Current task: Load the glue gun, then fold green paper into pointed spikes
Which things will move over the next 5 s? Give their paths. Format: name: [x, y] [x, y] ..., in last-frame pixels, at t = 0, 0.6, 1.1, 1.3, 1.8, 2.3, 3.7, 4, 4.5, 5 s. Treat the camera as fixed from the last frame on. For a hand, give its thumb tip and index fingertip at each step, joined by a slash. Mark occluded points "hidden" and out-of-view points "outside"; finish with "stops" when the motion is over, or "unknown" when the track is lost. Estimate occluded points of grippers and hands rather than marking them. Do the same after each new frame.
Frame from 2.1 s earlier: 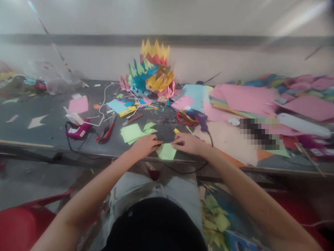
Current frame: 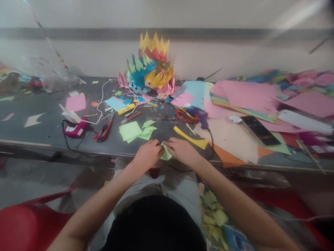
light green folded paper: [166, 152] [163, 152] [165, 146] stops
left hand: [162, 150]/[160, 151] [157, 160]/[159, 153] [160, 153]/[161, 154] [160, 153]/[161, 152] [160, 154]/[161, 152] [162, 166]/[164, 152] [158, 145]/[159, 148] [157, 145]/[157, 140] [159, 145]/[158, 142] [157, 148]/[158, 147]
right hand: [167, 147]/[163, 144] [168, 149]/[166, 150] [165, 143]/[163, 141] [170, 151]/[166, 149] [168, 160]/[165, 155] [170, 155]/[165, 152] [166, 145]/[165, 146] [168, 144]/[166, 139] [168, 144]/[168, 144] [168, 144]/[165, 145]

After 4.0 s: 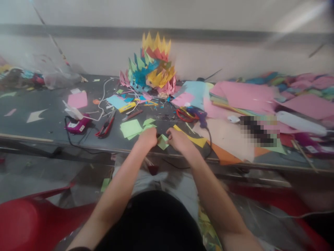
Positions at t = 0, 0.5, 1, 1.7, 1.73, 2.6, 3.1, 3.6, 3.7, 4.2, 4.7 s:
left hand: [157, 142]/[157, 138] [159, 142]/[158, 140] [157, 145]/[158, 144] [157, 146]/[157, 142] [157, 147]/[157, 141] [157, 142]/[161, 142] [156, 145]/[161, 144] [157, 150]/[162, 146] [158, 154]/[164, 145] [161, 151]/[164, 145] [162, 145]/[162, 146]
right hand: [168, 142]/[166, 137] [167, 142]/[167, 141] [168, 142]/[165, 143] [167, 143]/[167, 141] [167, 143]/[168, 141] [170, 142]/[166, 142] [171, 147]/[163, 146] [170, 148]/[162, 148] [171, 148]/[163, 147] [176, 148]/[170, 145] [167, 146]/[166, 147]

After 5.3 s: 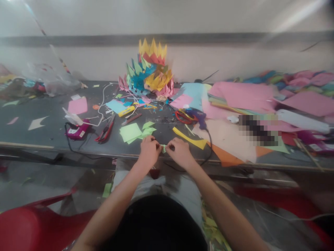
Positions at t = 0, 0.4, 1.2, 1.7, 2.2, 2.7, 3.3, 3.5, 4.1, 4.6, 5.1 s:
light green folded paper: [164, 149] [163, 148] [164, 135] [163, 132] stops
light green folded paper: hidden hidden [131, 134] [130, 137] [163, 144] [163, 147] stops
left hand: [160, 146]/[159, 148] [160, 146]/[159, 144] [134, 138]/[133, 133] [132, 138]/[135, 137] [154, 143]/[156, 138] [152, 144]/[160, 145] [152, 147]/[159, 147] [152, 147]/[158, 148] [150, 151]/[159, 146] [151, 152]/[154, 147] [155, 152]/[155, 147]
right hand: [166, 147]/[168, 150] [165, 146]/[168, 149] [167, 136]/[167, 139] [165, 138]/[162, 137] [167, 140]/[164, 139] [173, 146]/[164, 146] [173, 149]/[163, 147] [172, 149]/[163, 147] [172, 149]/[163, 148] [175, 150]/[166, 149] [178, 151]/[172, 147]

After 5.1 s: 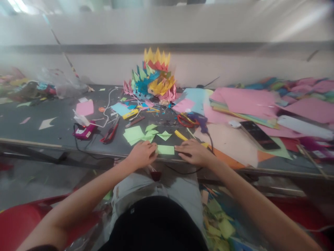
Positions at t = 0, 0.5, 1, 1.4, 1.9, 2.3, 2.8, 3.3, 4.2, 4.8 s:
left hand: [157, 154]/[157, 150] [161, 151]/[160, 148] [160, 152]/[160, 147] [158, 150]/[161, 147] [159, 152]/[160, 146] [159, 141]/[158, 137] [159, 146]/[156, 148] [163, 150]/[163, 148] [164, 152]/[165, 150] [164, 151]/[163, 151]
right hand: [179, 153]/[174, 150] [166, 153]/[166, 147] [164, 153]/[161, 148] [164, 154]/[162, 150] [163, 152]/[161, 147] [166, 140]/[165, 140] [171, 145]/[172, 146] [171, 149]/[166, 147] stops

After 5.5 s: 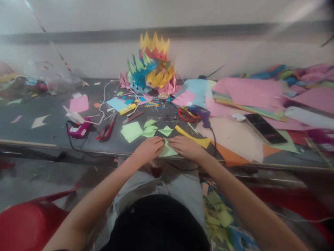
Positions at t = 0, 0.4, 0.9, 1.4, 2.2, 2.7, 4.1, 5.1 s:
light green folded paper: [168, 149] [167, 149] [168, 149] [168, 149] [168, 146] [168, 142] stops
left hand: [164, 147]/[164, 148] [164, 147]/[167, 144] [163, 148]/[166, 144] [162, 149]/[166, 144] [163, 151]/[163, 149] [164, 147]/[165, 145] [165, 155]/[167, 151] [164, 147]/[165, 147]
right hand: [172, 147]/[165, 145] [171, 147]/[166, 145] [172, 150]/[172, 149] [167, 141]/[164, 138] [167, 153]/[164, 148] [172, 147]/[171, 149] [169, 144]/[171, 141] [171, 156]/[167, 143]

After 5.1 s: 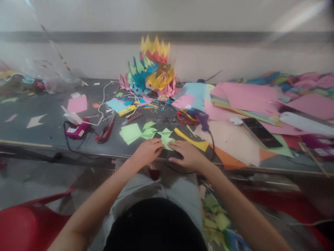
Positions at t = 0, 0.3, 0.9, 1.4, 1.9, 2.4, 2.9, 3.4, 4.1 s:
light green paper spike: [149, 133] [149, 133] [149, 133] [149, 133] [149, 133] [149, 133] [149, 142] [149, 142] [145, 142]
left hand: [163, 149]/[164, 149] [164, 149]/[164, 150] [163, 154]/[164, 149] [163, 155]/[164, 150] [162, 154]/[164, 150] [162, 154]/[164, 152] [164, 162]/[166, 156] [166, 160]/[164, 157] [164, 157]/[164, 156]
right hand: [170, 159]/[167, 145] [170, 154]/[167, 142] [169, 156]/[168, 157] [167, 149]/[170, 152] [168, 149]/[170, 151] [167, 148]/[169, 150] [167, 149]/[168, 150] [173, 150]/[173, 149] [168, 154]/[167, 147]

